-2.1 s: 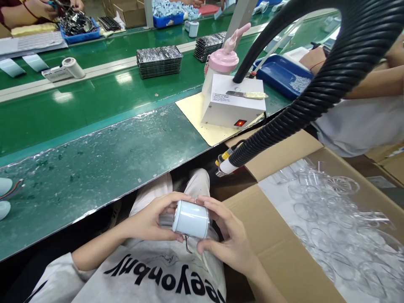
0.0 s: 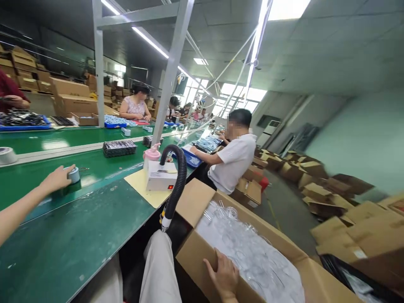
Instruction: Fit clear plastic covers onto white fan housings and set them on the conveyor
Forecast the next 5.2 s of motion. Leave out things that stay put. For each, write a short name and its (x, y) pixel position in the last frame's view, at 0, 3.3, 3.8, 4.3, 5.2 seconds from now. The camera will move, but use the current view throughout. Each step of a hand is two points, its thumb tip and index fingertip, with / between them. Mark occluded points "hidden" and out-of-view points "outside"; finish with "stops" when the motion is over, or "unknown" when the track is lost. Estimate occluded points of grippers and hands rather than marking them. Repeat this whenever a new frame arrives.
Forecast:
white fan housing with clear cover: (74, 174) hidden hidden (126, 161) (126, 161)
clear plastic cover: hidden hidden hidden (147, 261) (160, 243)

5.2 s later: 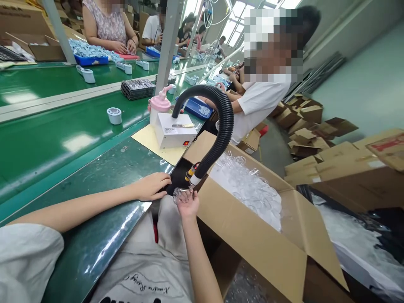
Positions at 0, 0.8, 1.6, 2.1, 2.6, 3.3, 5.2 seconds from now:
clear plastic cover: (182, 195) (184, 199) (193, 204) (191, 205) (177, 200) (190, 206) (203, 224)
left hand: (166, 192)/(170, 187) (179, 191)/(180, 184) unknown
right hand: (193, 188)/(192, 195) (189, 188)/(190, 193) (199, 186)/(195, 191) (193, 186)/(190, 190) (184, 184)/(183, 187) (198, 190)/(197, 193) (206, 235)/(195, 221)

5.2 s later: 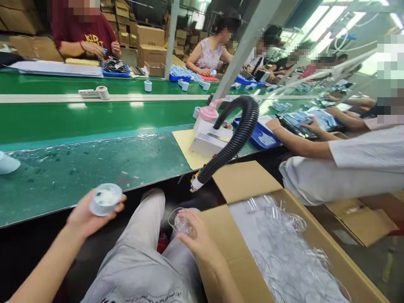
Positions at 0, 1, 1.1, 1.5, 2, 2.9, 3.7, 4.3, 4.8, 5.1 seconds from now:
white fan housing: hidden (179, 228) (177, 225) (176, 233) (190, 197) (180, 225) (180, 236) (178, 237) (178, 232) (181, 235)
clear plastic cover: (182, 223) (196, 229) (191, 229) (186, 239) (195, 203) (189, 231) (187, 242) (185, 242) (182, 235) (183, 238)
right hand: (178, 232)/(177, 216) (195, 233)/(193, 234) (188, 243)/(187, 227) (184, 251)/(186, 228) (192, 208)/(197, 198) (186, 242)/(190, 221) (196, 230)/(189, 229) (192, 216)/(178, 247) (190, 240)/(192, 221) (187, 251)/(187, 222)

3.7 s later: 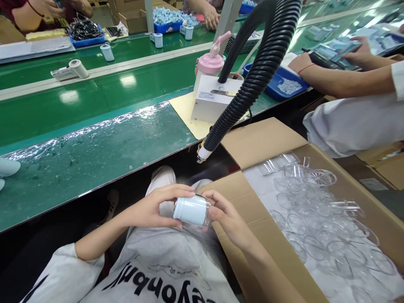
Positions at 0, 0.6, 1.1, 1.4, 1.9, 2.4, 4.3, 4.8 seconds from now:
white fan housing: (190, 210) (189, 211) (188, 208) (192, 210) (190, 212) (187, 207) (123, 91) (123, 91)
clear plastic cover: (199, 215) (197, 214) (193, 208) (195, 211) (192, 213) (189, 207) (124, 91) (124, 91)
left hand: (183, 231)/(198, 195) (182, 230)/(197, 199) (185, 223)/(194, 191) (184, 232)/(196, 191) (182, 226)/(194, 190) (182, 227)/(189, 188) (60, 126)/(43, 124) (26, 165)/(4, 168)
right hand: (207, 205)/(200, 203) (201, 190)/(190, 220) (202, 213)/(201, 195) (199, 225)/(197, 196) (196, 219)/(192, 201) (193, 228)/(192, 190) unknown

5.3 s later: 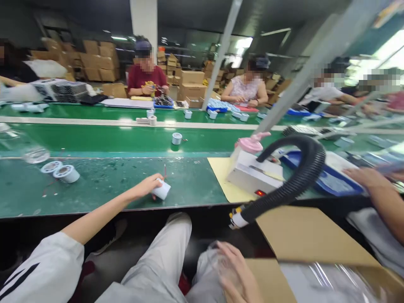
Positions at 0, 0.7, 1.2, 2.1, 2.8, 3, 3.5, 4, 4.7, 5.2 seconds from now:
white fan housing: (162, 189) (202, 256) (207, 269) (224, 232) (211, 254) (209, 265) (209, 273) (208, 277) (205, 273) (209, 275)
clear plastic cover: hidden (222, 270) (219, 283) (231, 240) (220, 269) (218, 282) (217, 287) (214, 290) (212, 281) (210, 278)
left hand: (164, 185)/(164, 185) (209, 284)/(214, 251) (205, 288)/(220, 259) (228, 242)/(228, 226) (209, 278)/(221, 240) (207, 292)/(223, 252) (201, 299)/(226, 259) outside/(227, 262) (206, 290)/(219, 257) (200, 296)/(221, 252)

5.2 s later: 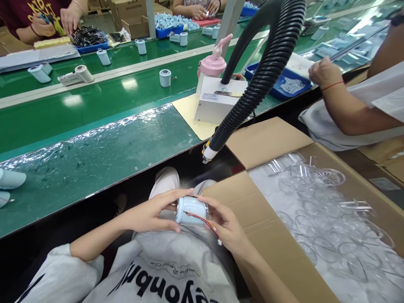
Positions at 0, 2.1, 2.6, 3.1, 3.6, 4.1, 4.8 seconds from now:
white fan housing: (191, 211) (146, 95) stops
clear plastic cover: (194, 212) (147, 96) stops
white fan housing: (11, 178) (11, 178) (51, 172) (134, 174) (182, 198) (189, 204) (189, 206)
clear plastic cover: hidden hidden hidden hidden (200, 203) (204, 203) (200, 211)
left hand: (183, 234)/(196, 191) (47, 160)/(31, 163) (50, 174)/(47, 169) (127, 161)/(136, 166) (189, 200)/(191, 192) (190, 221)/(199, 193) (187, 225)/(198, 187)

